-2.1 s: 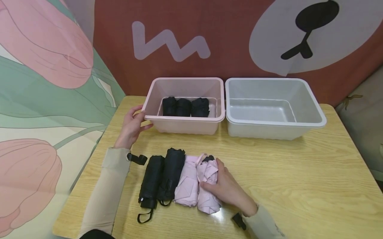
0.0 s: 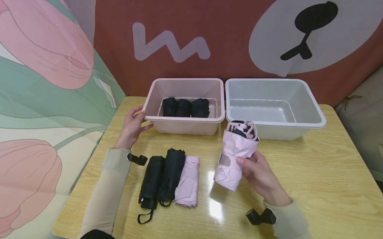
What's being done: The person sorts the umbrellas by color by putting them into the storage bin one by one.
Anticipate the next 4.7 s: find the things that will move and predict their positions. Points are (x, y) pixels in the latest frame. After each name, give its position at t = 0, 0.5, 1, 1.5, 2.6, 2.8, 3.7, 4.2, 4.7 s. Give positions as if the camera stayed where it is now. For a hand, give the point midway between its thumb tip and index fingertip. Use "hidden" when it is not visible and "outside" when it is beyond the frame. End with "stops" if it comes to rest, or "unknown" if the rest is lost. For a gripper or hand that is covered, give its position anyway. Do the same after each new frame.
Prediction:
pink folded umbrella: (235, 156) (249, 143) (256, 131) (266, 114) (264, 97) (262, 97) (256, 95) (252, 96) (244, 110)
right hand: (238, 152) (249, 142) (257, 134) (267, 116) (268, 99) (267, 98) (264, 93) (262, 95) (264, 100)

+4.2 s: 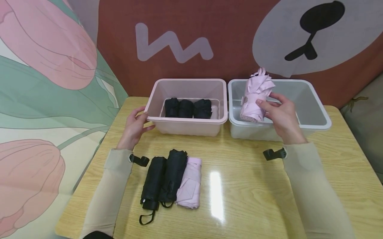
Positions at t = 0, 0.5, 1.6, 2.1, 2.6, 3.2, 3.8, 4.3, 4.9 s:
pink folded umbrella: (256, 97) (248, 111) stops
pink folded umbrella: (190, 183) (190, 183) (190, 183) (190, 183) (190, 182) (198, 180) (201, 178) (202, 178) (204, 184)
right hand: (265, 96) (268, 101) (219, 143) (200, 167) (192, 173) (202, 174) (206, 173) (204, 179) (206, 184)

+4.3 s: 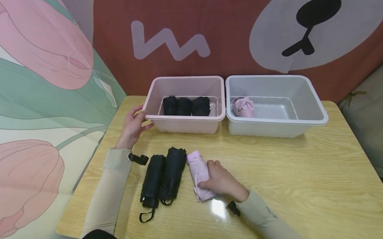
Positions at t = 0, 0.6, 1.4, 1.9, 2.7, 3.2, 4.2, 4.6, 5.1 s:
pink folded umbrella: (200, 176) (203, 181) (211, 168) (228, 151) (266, 121) (279, 114) (291, 103) (293, 101) (294, 97)
right hand: (203, 177) (205, 181) (214, 165) (231, 150) (271, 121) (282, 116) (298, 105) (300, 102) (303, 96)

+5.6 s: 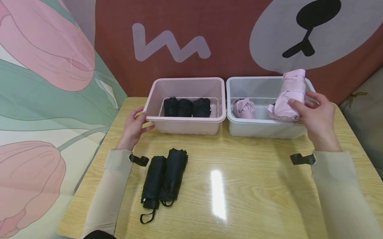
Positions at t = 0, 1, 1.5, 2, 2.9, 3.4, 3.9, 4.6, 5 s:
pink folded umbrella: (290, 96) (285, 99) (268, 112) stops
black folded umbrella: (174, 175) (174, 175) (174, 175) (174, 175) (174, 175) (174, 175) (173, 175) (181, 177) (182, 178)
right hand: (300, 95) (296, 95) (292, 98) (278, 101) (204, 152) (184, 171) (176, 172) (178, 172) (182, 171)

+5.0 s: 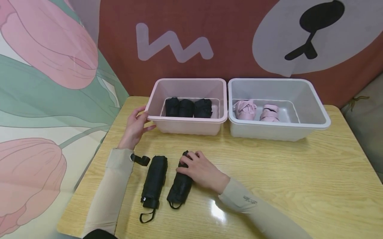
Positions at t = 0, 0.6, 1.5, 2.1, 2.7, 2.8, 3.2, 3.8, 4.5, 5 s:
black folded umbrella: (183, 178) (192, 180) (194, 180) (193, 175) (193, 166) (194, 162) (205, 143) (222, 118) (224, 94) (221, 90)
right hand: (182, 171) (192, 175) (200, 173) (200, 168) (200, 164) (200, 162) (205, 149) (218, 127) (227, 102) (224, 95)

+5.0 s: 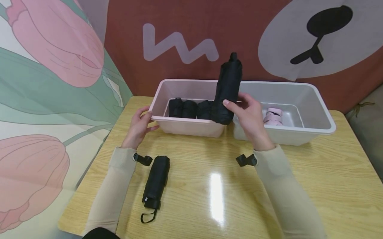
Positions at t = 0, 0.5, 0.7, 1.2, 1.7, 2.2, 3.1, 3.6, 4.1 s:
black folded umbrella: (227, 92) (223, 93) (222, 94) (218, 108) stops
right hand: (229, 97) (226, 97) (226, 97) (225, 104) (221, 110) (196, 138) (161, 185) (158, 183) (157, 185)

